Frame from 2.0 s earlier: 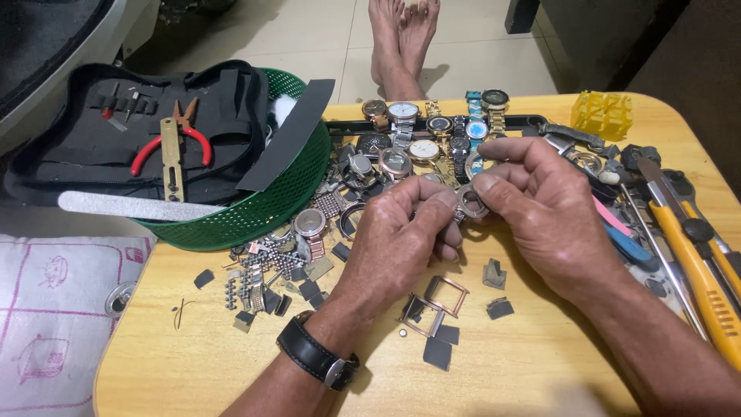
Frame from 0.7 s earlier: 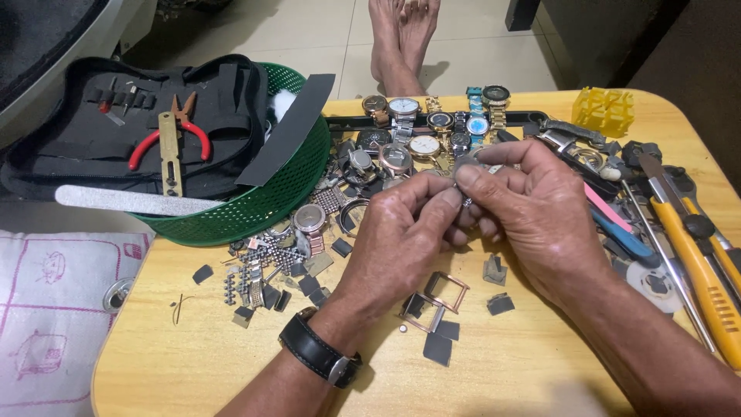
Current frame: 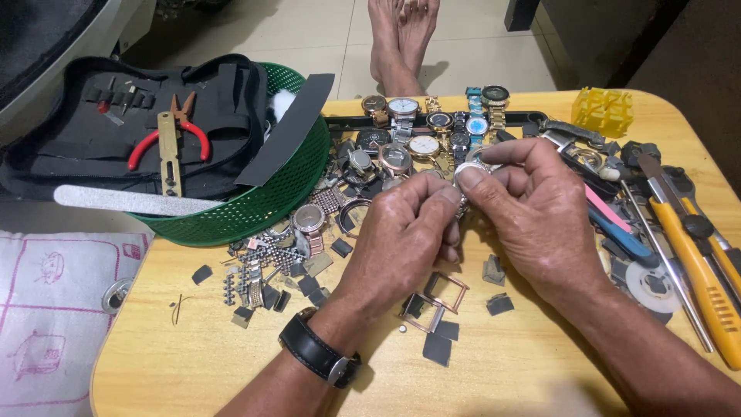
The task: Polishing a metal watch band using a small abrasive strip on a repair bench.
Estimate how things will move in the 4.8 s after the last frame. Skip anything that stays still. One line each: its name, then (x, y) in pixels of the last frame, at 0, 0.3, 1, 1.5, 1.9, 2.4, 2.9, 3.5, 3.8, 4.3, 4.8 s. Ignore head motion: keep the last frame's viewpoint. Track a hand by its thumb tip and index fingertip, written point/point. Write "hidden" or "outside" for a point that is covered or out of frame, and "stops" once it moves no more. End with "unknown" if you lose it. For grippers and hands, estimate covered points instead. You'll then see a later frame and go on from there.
silver metal-band watch: (467, 185) (465, 185) (464, 187) (461, 184) (472, 190) (467, 186) (454, 197) (465, 201) (458, 206) (455, 203) (450, 176)
left hand: (455, 196)/(458, 220) (451, 195)/(455, 220) (451, 194)/(452, 219) (444, 189)/(447, 210) (459, 200)/(458, 222) (448, 192)/(453, 217) (444, 193)/(457, 208) (451, 202)/(464, 221) (449, 197)/(459, 222) (449, 201)/(456, 226) (426, 185)/(442, 190)
right hand: (474, 182)/(485, 153) (480, 179)/(489, 157) (479, 185)/(484, 154) (481, 185)/(479, 151) (487, 172)/(490, 156) (494, 165)/(489, 160) (463, 192)/(460, 160) (464, 189)/(449, 186) (463, 194)/(458, 188) (467, 190)/(467, 193) (484, 172)/(485, 162)

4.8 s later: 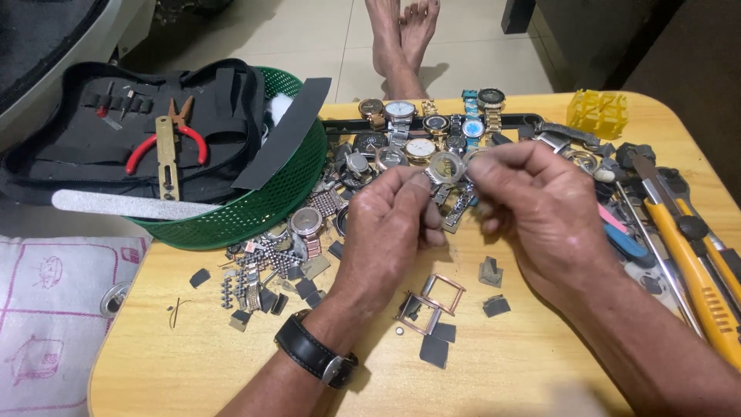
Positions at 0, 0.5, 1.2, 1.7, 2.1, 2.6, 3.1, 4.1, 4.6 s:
silver metal-band watch: (448, 176) (455, 188) (448, 177) (458, 179) (459, 180) stops
small dark abrasive strip: hidden (461, 172) (455, 197) hidden hidden hidden (466, 179) stops
left hand: (425, 185)/(440, 189) (444, 194)/(453, 201) (440, 191)/(451, 204) (447, 194)/(455, 207) (452, 194)/(456, 215) (448, 194)/(454, 211) (451, 197)/(456, 219) (445, 195)/(450, 219) (450, 195)/(450, 220)
right hand: (482, 172)/(483, 162) (472, 187)/(468, 152) (467, 189)/(465, 180) (473, 189)/(474, 157) (475, 185)/(476, 154) (476, 187)/(477, 153) (478, 181)/(478, 153) (478, 186)/(465, 163) (475, 191)/(467, 159)

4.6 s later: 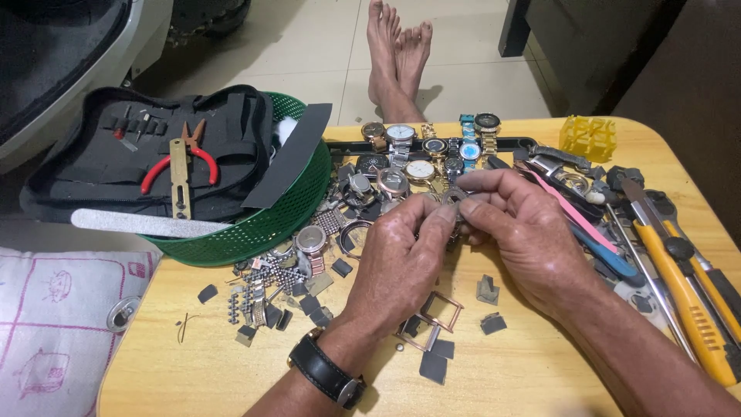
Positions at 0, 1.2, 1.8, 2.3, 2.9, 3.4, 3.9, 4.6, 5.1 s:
silver metal-band watch: (452, 204) (461, 211) (439, 189) (437, 180) (421, 178) (446, 181) (448, 184) stops
left hand: (447, 215)/(447, 239) (452, 216)/(454, 244) (441, 201)/(445, 225) (436, 195)/(441, 219) (413, 182)/(424, 198) (428, 173)/(443, 195) (438, 190)/(460, 181) (445, 187)/(460, 192) (449, 187)/(458, 201)
right hand: (471, 210)/(463, 180) (474, 211)/(474, 193) (452, 183)/(451, 174) (452, 184)/(447, 162) (431, 177)/(429, 153) (459, 194)/(465, 181) (458, 182)/(468, 165) (469, 187)/(467, 166) (458, 186)/(457, 173)

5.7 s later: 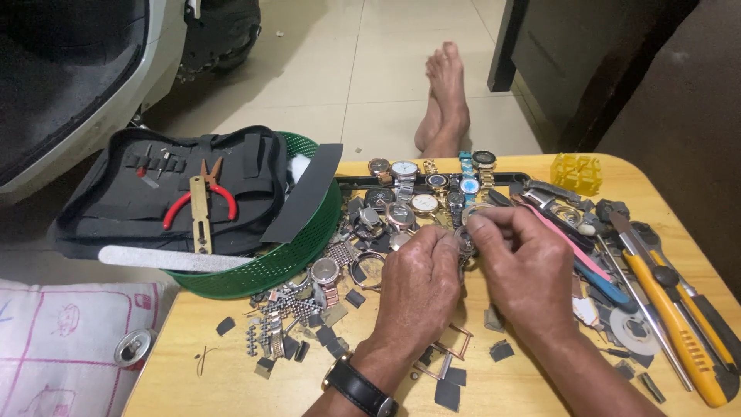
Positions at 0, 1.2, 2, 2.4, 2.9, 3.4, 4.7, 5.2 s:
silver metal-band watch: (464, 244) (455, 242) (455, 228) (448, 227) (432, 213) (443, 221) (444, 248) (446, 257)
left hand: (452, 242)/(461, 259) (460, 250)/(459, 228) (451, 240)/(444, 208) (451, 250)/(437, 195) (434, 218)/(420, 215) (437, 216)/(431, 196) (448, 254)/(444, 233) (454, 266)/(431, 216)
right hand: (477, 229)/(477, 221) (474, 237)/(473, 225) (486, 228)/(491, 213) (470, 244)/(478, 217) (469, 243)/(468, 232) (475, 233)/(467, 227) (471, 238)/(460, 231) (463, 245)/(474, 211)

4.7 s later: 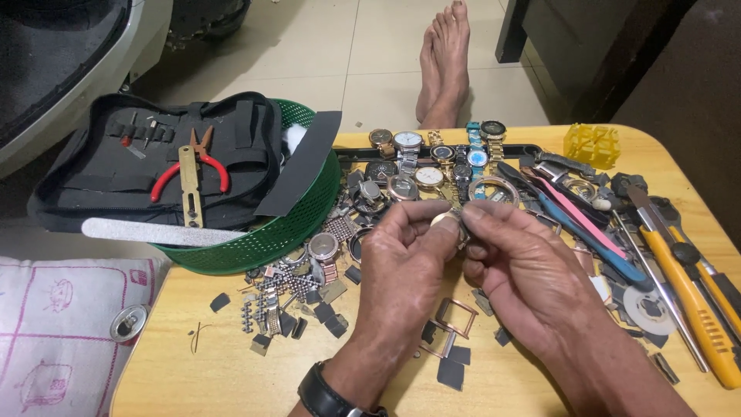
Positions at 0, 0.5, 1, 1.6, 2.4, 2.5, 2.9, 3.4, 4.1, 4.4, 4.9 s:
silver metal-band watch: (449, 226) (452, 236) (454, 244) (459, 224) (452, 237) (455, 242) (459, 250) (447, 244) (454, 256) (455, 255) (443, 252)
small dark abrasive strip: (460, 213) hidden hidden hidden (455, 209) (455, 210) (455, 212) (454, 215) (460, 202) (472, 195) (461, 203)
left hand: (454, 232)/(450, 210) (461, 245)/(436, 192) (458, 257)/(453, 236) (463, 243)/(466, 237) (451, 237)/(463, 206) (455, 243)/(453, 211) (459, 256)/(462, 238) (452, 251)/(460, 251) (452, 260)/(461, 260) (452, 264)/(460, 259) (440, 259)/(456, 246)
right hand: (479, 215)/(467, 208) (470, 222)/(482, 187) (467, 227)/(469, 196) (478, 190)/(480, 183) (475, 213)/(471, 200) (471, 214)/(482, 191) (477, 208)/(484, 193) (457, 223)/(459, 200) (470, 208)/(469, 190) (485, 200)/(483, 180) (472, 198)/(468, 174)

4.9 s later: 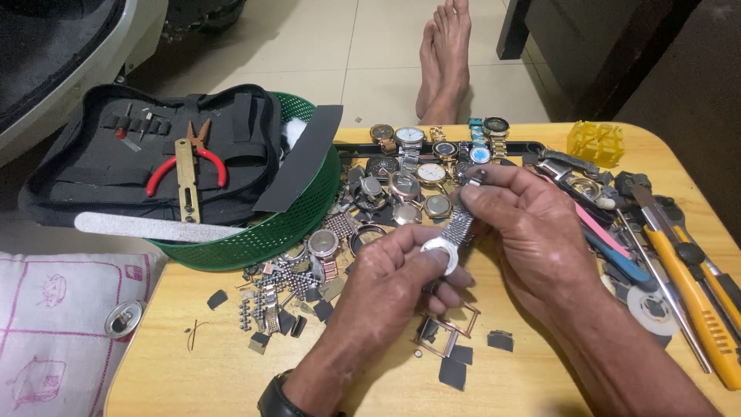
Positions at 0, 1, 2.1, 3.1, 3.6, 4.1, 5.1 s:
silver metal-band watch: (443, 249) (465, 245) (464, 241) (463, 240) (469, 243) (467, 242) (477, 251)
small dark abrasive strip: (462, 199) (485, 187) hidden hidden hidden hidden hidden
left hand: (441, 256)/(456, 243) (471, 253)/(486, 237) (473, 250)/(463, 206) (469, 248)/(455, 202) (473, 258)/(467, 207) (472, 253)/(456, 203) (480, 267)/(494, 238)
right hand: (474, 194)/(470, 170) (497, 185)/(503, 181) (478, 204)/(479, 186) (476, 214)/(482, 181) (484, 204)/(494, 187) (489, 211)/(501, 181) (511, 196)/(509, 181)

